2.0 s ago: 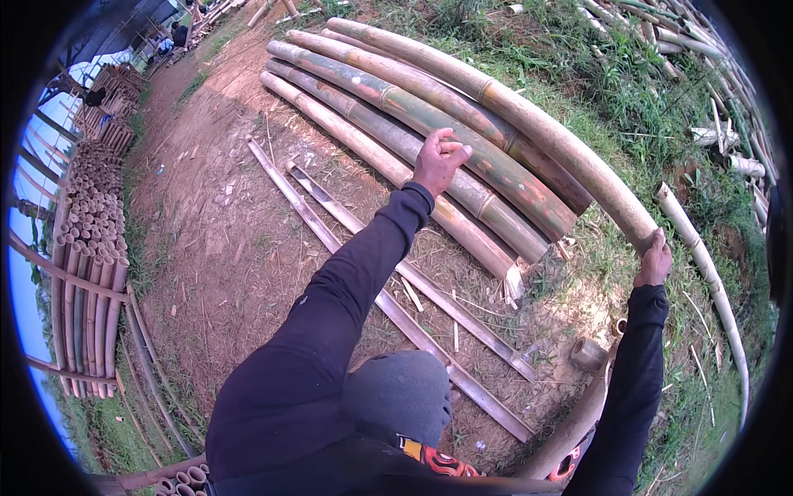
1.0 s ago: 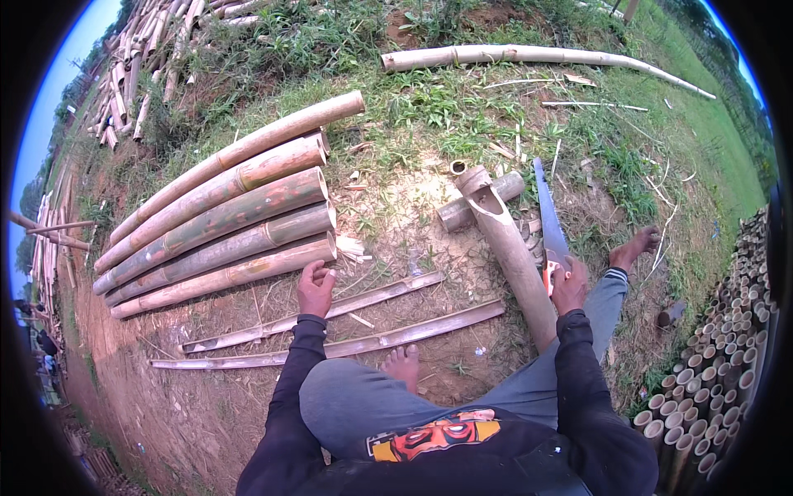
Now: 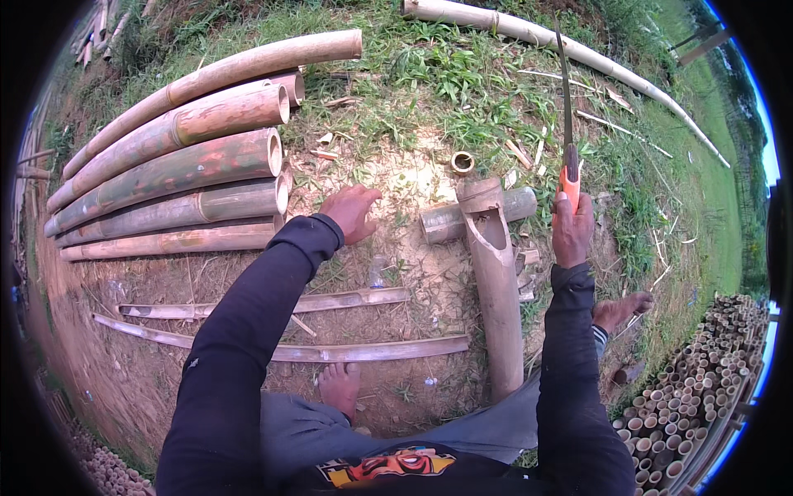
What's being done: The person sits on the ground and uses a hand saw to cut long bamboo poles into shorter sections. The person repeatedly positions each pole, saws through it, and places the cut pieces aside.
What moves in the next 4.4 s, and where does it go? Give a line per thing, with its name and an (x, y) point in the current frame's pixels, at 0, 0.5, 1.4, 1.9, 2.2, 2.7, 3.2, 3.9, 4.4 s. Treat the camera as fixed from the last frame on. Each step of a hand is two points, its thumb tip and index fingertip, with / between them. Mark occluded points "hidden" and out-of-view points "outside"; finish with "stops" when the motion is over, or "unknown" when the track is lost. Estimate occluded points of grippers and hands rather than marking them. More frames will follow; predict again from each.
hand saw with orange handle: (569, 136) (433, 19) (448, 159) (527, 217) (507, 196) (573, 291) (560, 285) (558, 290) (564, 297)
long pale tapering bamboo pole: (601, 64) (601, 64) (609, 102) (604, 127) (609, 132) (609, 132) (610, 133) (617, 163) (687, 313)
left hand: (370, 229)/(374, 196) (377, 235)/(360, 180) (360, 253)/(356, 244) (318, 309)/(316, 295) (352, 281)/(349, 266) (409, 154)/(415, 116) (441, 147)/(440, 105) (516, 190)/(503, 157) (429, 401)/(425, 338)
right hand: (560, 196)/(559, 198) (447, 40)/(463, 41) (498, 229)/(512, 216) (537, 263)/(553, 254) (543, 247)/(553, 231) (532, 323)/(539, 327) (508, 330)/(523, 327) (510, 327)/(524, 324) (596, 301)/(575, 289)

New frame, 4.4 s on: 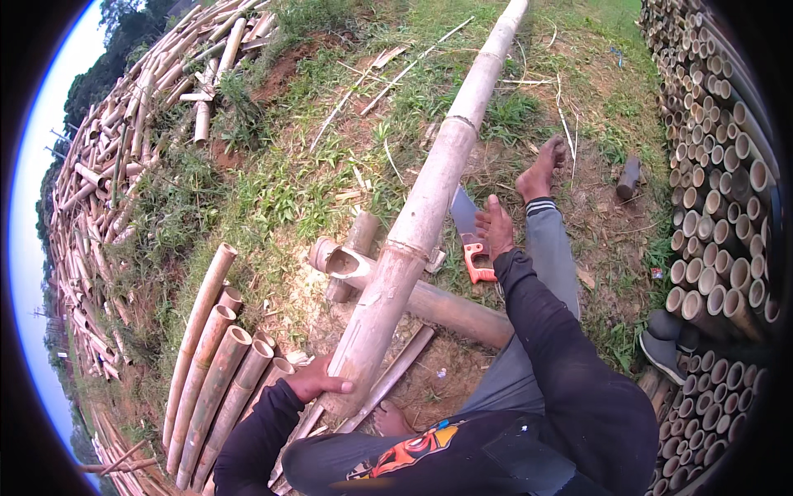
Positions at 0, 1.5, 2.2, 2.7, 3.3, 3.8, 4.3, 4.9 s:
hand saw with orange handle: (467, 226) (467, 226) (467, 226) (467, 226) (467, 226) (467, 226) (467, 226) (456, 210)
long pale tapering bamboo pole: (456, 136) (352, 274) (305, 329) (354, 239) stops
long split bamboo strip: (365, 407) (365, 407) (365, 407) (366, 424) (287, 404) (277, 376) (280, 373) (280, 357)
left hand: (351, 388)/(360, 356) (285, 418)/(291, 398) (245, 481)/(243, 462) (317, 447)/(330, 458) (261, 452)/(264, 445) (257, 410)/(265, 402) (273, 403)/(268, 403) (276, 368)/(266, 359)
right hand: (487, 198)/(478, 208) (332, 257)/(332, 260) (290, 404)/(302, 396) (414, 365)/(402, 363) (360, 332)/(331, 325) (351, 268)/(331, 255) (334, 280)/(315, 269) (440, 245)/(451, 231)

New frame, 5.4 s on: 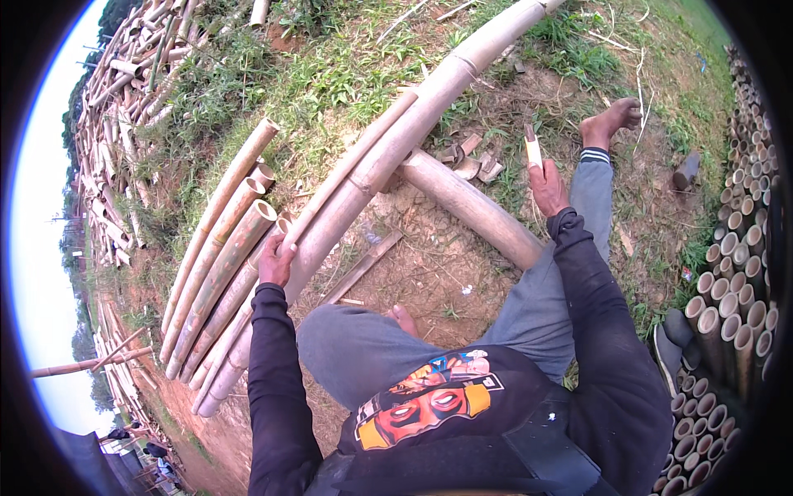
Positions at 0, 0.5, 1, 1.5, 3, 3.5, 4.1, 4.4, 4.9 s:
hand saw with orange handle: (532, 139) (462, 112) (453, 104) (444, 95) (485, 146) (397, 199) (396, 206) (395, 202) (353, 172)
long pale tapering bamboo pole: (415, 122) (415, 122) (415, 122) (415, 122) (388, 163) (372, 171) (368, 171) (363, 179) (363, 179)
long split bamboo strip: (292, 236) (291, 240) (292, 240) (289, 250) (315, 342) stops
left hand: (293, 248)/(286, 238) (293, 247)/(285, 237) (293, 249)/(287, 239) (291, 272)/(280, 244) (259, 334)/(269, 319) (278, 317)/(289, 315) (331, 264)/(299, 240) stops
right hand: (522, 172)/(538, 169) (511, 142)/(511, 120) (501, 116)/(498, 100) (481, 107)/(482, 94) (549, 160)/(543, 157) (463, 233)/(468, 220) (459, 240)/(466, 210) (463, 236)/(467, 207) (415, 190)/(417, 167)

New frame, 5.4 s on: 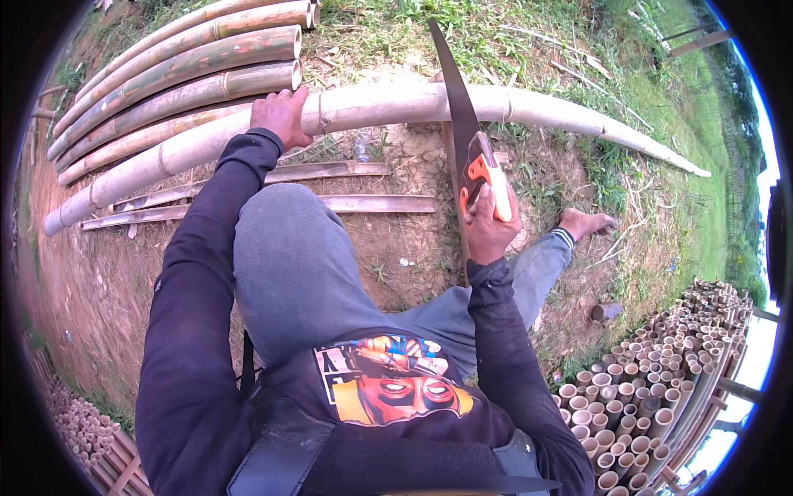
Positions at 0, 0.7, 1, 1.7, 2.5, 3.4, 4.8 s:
hand saw with orange handle: (465, 124) (458, 96) (475, 199) (459, 107) (457, 90) (464, 107) (472, 214)
right hand: (484, 192)/(492, 178) (470, 153)/(480, 141) (487, 262)/(501, 238) (479, 166)/(486, 153) (478, 129)/(489, 120) (475, 141)/(480, 140) (480, 289)/(487, 278)

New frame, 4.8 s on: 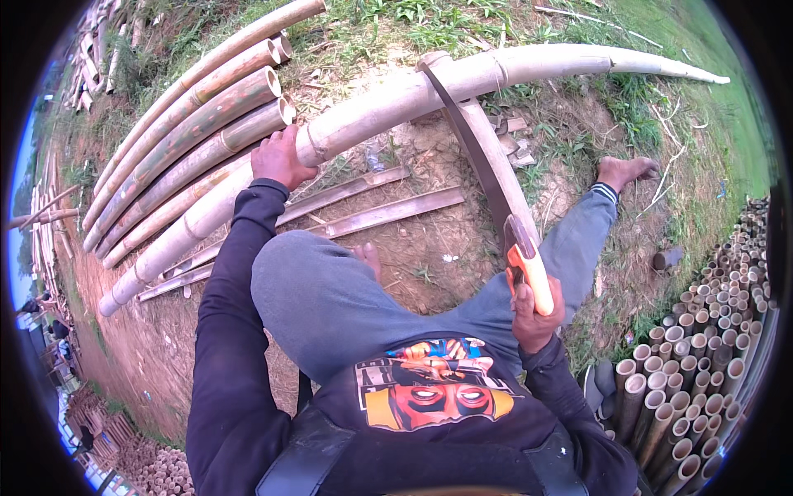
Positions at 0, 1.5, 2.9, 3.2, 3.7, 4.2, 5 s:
hand saw with orange handle: (493, 198) (442, 83) (521, 188) (463, 132) (454, 104) stops
right hand: (519, 276)/(524, 263) (471, 130)/(473, 122) (562, 281)/(563, 267) (493, 198)/(499, 188) (478, 154)/(483, 148) (478, 164)/(486, 159) (482, 158)/(486, 156)

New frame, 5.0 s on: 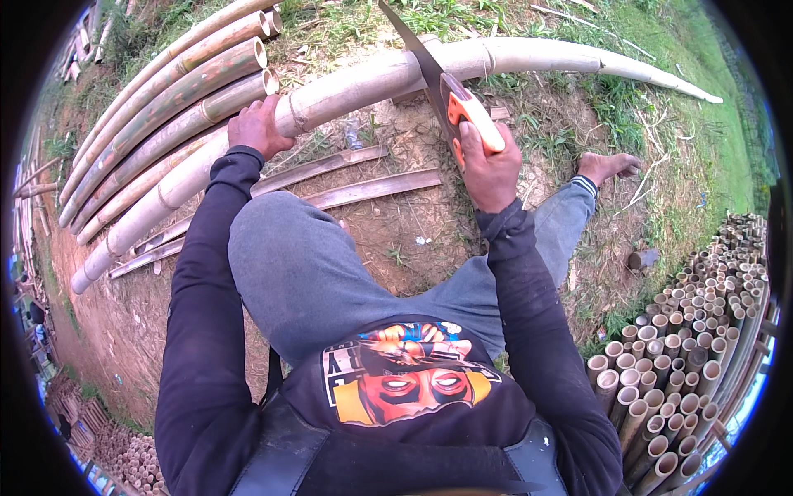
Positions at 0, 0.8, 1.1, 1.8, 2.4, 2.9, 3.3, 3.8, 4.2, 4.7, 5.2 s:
hand saw with orange handle: (437, 84) (470, 169) (426, 63) (463, 146) (471, 169) (457, 135) (423, 58) (423, 56) (462, 153) (476, 163) (470, 158)
right hand: (463, 138)/(467, 137) (494, 248)/(501, 241) (450, 91)/(455, 92) (492, 217)/(496, 213) (493, 245)/(499, 237) (483, 205)/(488, 197) (442, 82)/(451, 83) (449, 81)/(454, 89) (490, 212)/(495, 204) (504, 242)/(508, 237) (494, 228)/(499, 223)

